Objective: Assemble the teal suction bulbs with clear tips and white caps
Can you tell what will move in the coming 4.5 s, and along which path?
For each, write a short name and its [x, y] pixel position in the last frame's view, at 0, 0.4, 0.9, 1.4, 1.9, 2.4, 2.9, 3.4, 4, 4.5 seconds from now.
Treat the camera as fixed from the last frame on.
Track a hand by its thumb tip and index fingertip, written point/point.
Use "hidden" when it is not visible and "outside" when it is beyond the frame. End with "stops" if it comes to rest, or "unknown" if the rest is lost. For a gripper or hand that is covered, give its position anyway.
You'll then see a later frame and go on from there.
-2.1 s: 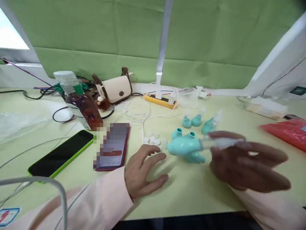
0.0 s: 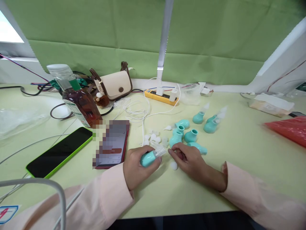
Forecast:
teal suction bulb: [148, 158] [151, 162] [161, 176] [151, 158] [150, 155] [152, 161] [160, 171] [163, 175] [155, 148] [158, 151]
clear plastic connector tube: [160, 152] [163, 155] [174, 174] [161, 152] [160, 147] [163, 156] [169, 168] [172, 170] [172, 162] [170, 165]
teal suction bulb: [197, 148] [197, 148] [197, 148] [197, 148] [197, 148] [198, 150] [201, 157] stops
teal suction bulb: [175, 140] [173, 140] [173, 140] [173, 140] [170, 135] stops
left hand: [161, 158]/[158, 157] [162, 162]/[160, 157] [173, 183]/[168, 174] [161, 158]/[157, 154] [161, 155]/[158, 151] [161, 162]/[159, 156] [169, 171]/[162, 170] [175, 186]/[169, 180] [153, 150]/[156, 141] [168, 173]/[168, 165]
right hand: [170, 151]/[172, 154] [174, 159]/[175, 161] [167, 182]/[171, 172] [170, 179]/[167, 174] [163, 172]/[155, 156] [172, 160]/[167, 155] [163, 170]/[175, 174] [169, 166]/[182, 175] [168, 161]/[176, 167] [167, 169]/[170, 167]

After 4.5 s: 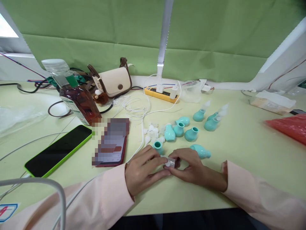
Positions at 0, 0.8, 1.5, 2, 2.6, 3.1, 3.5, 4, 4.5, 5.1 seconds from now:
clear plastic connector tube: [171, 163] [171, 163] [169, 164] [169, 166] [170, 163] [167, 166] [168, 168] [171, 169] [171, 157] [169, 146]
left hand: [169, 171]/[169, 163] [166, 165]/[170, 166] [163, 167]/[164, 170] [162, 165]/[160, 172] [164, 165]/[167, 166] [163, 167]/[160, 176] [163, 169]/[162, 178] [162, 165]/[164, 172] [152, 157]/[152, 162] [145, 152]/[146, 153]
right hand: [168, 167]/[171, 165] [167, 166]/[175, 169] [167, 165]/[177, 170] [167, 167]/[178, 173] [168, 165]/[178, 170] [168, 170]/[174, 173] [168, 171]/[176, 175] [168, 169]/[183, 177] [169, 158]/[177, 160] [171, 149]/[173, 147]

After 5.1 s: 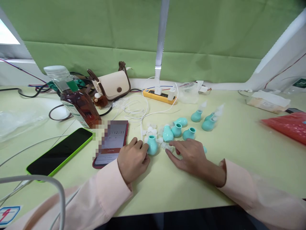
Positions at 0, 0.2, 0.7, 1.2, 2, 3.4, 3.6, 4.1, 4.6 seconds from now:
teal suction bulb: [207, 125] [207, 125] [207, 125] [207, 125] [208, 125] [179, 190] [174, 191] [178, 172] [177, 168]
clear plastic connector tube: [214, 118] [214, 118] [214, 118] [214, 118] hidden [169, 170] [163, 168] [165, 160] [166, 160]
white pointed nozzle tip: [219, 111] [219, 111] [219, 111] [219, 111] hidden [164, 159] [159, 157] [155, 154] [156, 153]
left hand: [144, 153]/[145, 154] [144, 154]/[146, 154] [151, 158]/[146, 159] [147, 153]/[145, 157] [150, 157]/[147, 161] [166, 161]/[165, 166] [162, 162]/[166, 163] [165, 161]/[165, 154] [162, 160]/[162, 153]
right hand: [170, 149]/[171, 147] [175, 148]/[177, 153] [204, 136]/[208, 142] [180, 171]/[183, 166] [209, 122]/[212, 121] [164, 153]/[171, 164] [160, 154]/[167, 162] [168, 159]/[167, 158] [171, 171]/[169, 156]

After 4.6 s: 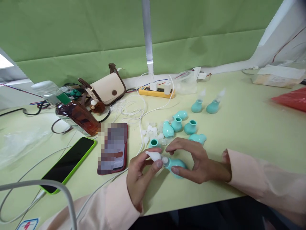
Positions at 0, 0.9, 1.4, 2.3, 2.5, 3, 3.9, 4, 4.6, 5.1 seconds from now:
teal suction bulb: [177, 167] [165, 202] [161, 201] [166, 203] [164, 201] [160, 199] [163, 198] [163, 198] [164, 197] [166, 198]
clear plastic connector tube: [164, 161] [160, 172] [159, 170] [161, 172] [159, 170] [157, 170] [159, 169] stops
small white cap: [165, 160] [164, 169] [163, 169] [166, 169] [165, 167] stops
left hand: [162, 161]/[161, 153] [165, 161]/[168, 152] [164, 160]/[169, 156] [165, 159]/[168, 162] stops
right hand: [172, 171]/[168, 156] [170, 173]/[168, 172] [169, 174]/[167, 176] [171, 162]/[172, 166] [170, 170]/[168, 169] [171, 171]/[167, 174] [169, 164]/[169, 166] [170, 163]/[169, 166] [168, 170]/[167, 172] [169, 167]/[170, 169]

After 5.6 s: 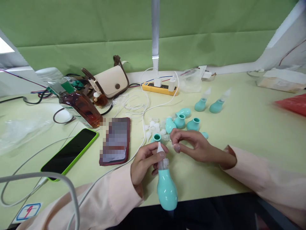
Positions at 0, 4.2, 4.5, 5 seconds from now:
teal suction bulb: [167, 191] hidden [181, 166] [187, 172]
clear plastic connector tube: [163, 164] hidden [168, 166] [175, 173]
white pointed nozzle tip: [160, 148] hidden [160, 162] [169, 174]
right hand: [174, 147]/[175, 150] [164, 187]/[153, 171] [174, 167]/[168, 163] [178, 180]/[177, 177]

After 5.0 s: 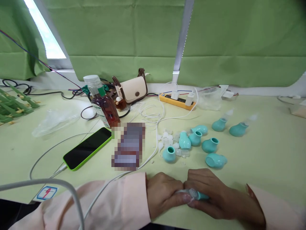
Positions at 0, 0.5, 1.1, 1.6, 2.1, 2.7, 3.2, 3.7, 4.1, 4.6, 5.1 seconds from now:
teal suction bulb: [201, 195] [212, 177] [200, 185] [201, 194] [199, 173] [196, 153] [206, 153] stops
clear plastic connector tube: [192, 193] [203, 171] [186, 179] [188, 193] [198, 212] [186, 170] [211, 173] [211, 173] [211, 173] [211, 173] hidden
white pointed nozzle tip: [182, 192] [175, 168] [180, 161] stops
teal bulb with clear tube and white tip: [240, 128] [240, 128] [240, 128] [240, 128] [240, 128] [240, 128] [240, 128] [240, 128] [239, 126] [265, 118] [202, 176]
left hand: [192, 198]/[177, 205] [174, 173]/[177, 168] [183, 189]/[180, 175] [193, 206]/[179, 199] [199, 226]/[184, 212] [176, 174]/[175, 167] [192, 213]/[206, 201] [187, 206]/[198, 188] [190, 207]/[201, 192] [186, 199]/[198, 191] [197, 212]/[179, 193]
right hand: [191, 202]/[188, 198] [203, 178]/[197, 166] [188, 188]/[184, 176] [191, 211]/[193, 202] unknown

